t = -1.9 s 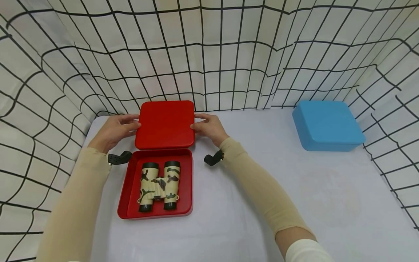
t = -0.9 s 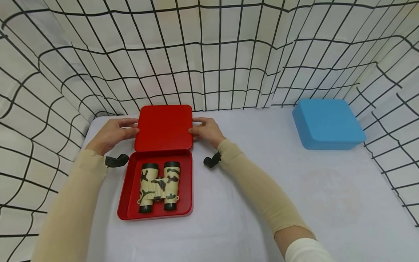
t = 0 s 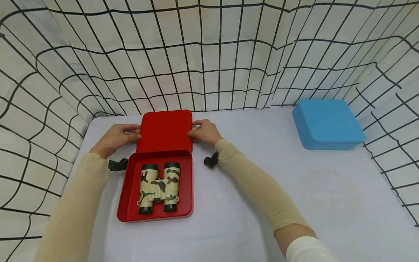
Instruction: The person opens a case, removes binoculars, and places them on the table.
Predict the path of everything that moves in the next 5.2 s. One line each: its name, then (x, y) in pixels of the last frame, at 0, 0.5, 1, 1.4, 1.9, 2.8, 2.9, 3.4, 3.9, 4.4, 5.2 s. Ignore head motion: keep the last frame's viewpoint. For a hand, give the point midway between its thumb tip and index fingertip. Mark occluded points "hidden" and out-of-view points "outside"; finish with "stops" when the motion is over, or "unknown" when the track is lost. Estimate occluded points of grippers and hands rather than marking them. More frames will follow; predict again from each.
left hand: (134, 132) (134, 132) (133, 135) (129, 137) (127, 142) (123, 163) (121, 166) (115, 177) stops
right hand: (183, 128) (183, 128) (183, 130) (183, 132) (180, 130) (165, 143) (162, 146) (154, 159) (151, 169) (148, 176) (144, 191)

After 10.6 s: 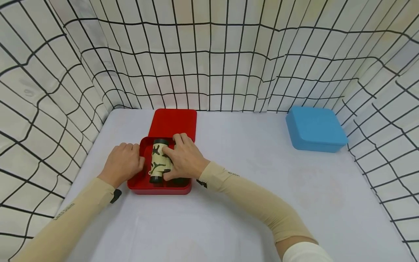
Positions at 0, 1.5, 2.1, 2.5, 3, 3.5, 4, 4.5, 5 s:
camouflage binoculars: (169, 161) (184, 153) (194, 151) (200, 152) (206, 150) (211, 153) (213, 156) stops
right hand: (158, 163) (173, 154) (183, 152) (188, 152) (194, 151) (199, 153) (202, 157) (202, 160) (201, 162)

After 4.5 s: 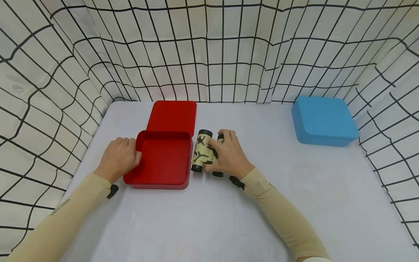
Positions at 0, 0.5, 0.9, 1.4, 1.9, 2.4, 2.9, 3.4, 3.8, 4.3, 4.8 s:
camouflage binoculars: (211, 153) (210, 155) (211, 156) (210, 158) (210, 158) (209, 161) stops
left hand: (127, 151) (127, 151) (126, 152) (126, 152) (126, 152) (127, 152) (126, 151) (126, 152) (127, 151) (130, 134) (155, 117)
right hand: (199, 155) (198, 157) (199, 158) (199, 160) (200, 160) (199, 162) (198, 164) (197, 164) (197, 165) (220, 149) (258, 135)

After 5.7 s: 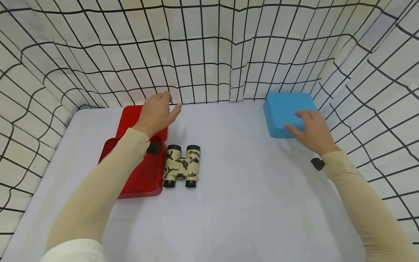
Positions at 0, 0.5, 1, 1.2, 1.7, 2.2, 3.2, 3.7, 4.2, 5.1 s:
left hand: (167, 104) (178, 105) (192, 105) (200, 106) (214, 107) (227, 109) (240, 117) (249, 116) (257, 115) (264, 116)
right hand: (282, 121) (292, 120) (297, 117) (299, 116) stops

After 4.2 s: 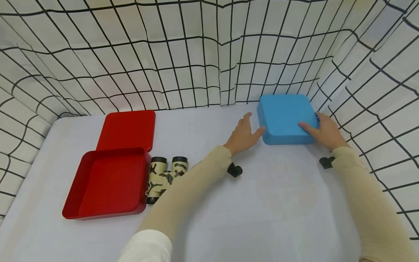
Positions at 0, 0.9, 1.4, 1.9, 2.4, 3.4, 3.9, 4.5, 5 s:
blue plastic box: (287, 119) (287, 121) (286, 121) (287, 121) (287, 121) (284, 125) (282, 126) (281, 127) (279, 128)
left hand: (249, 120) (257, 121) (255, 122) (255, 123) (255, 123) (252, 126) (250, 128) (249, 129) (247, 130)
right hand: (300, 117) (298, 119) (302, 117) (303, 122) (303, 124) (303, 127) (301, 128) (301, 129) (299, 131)

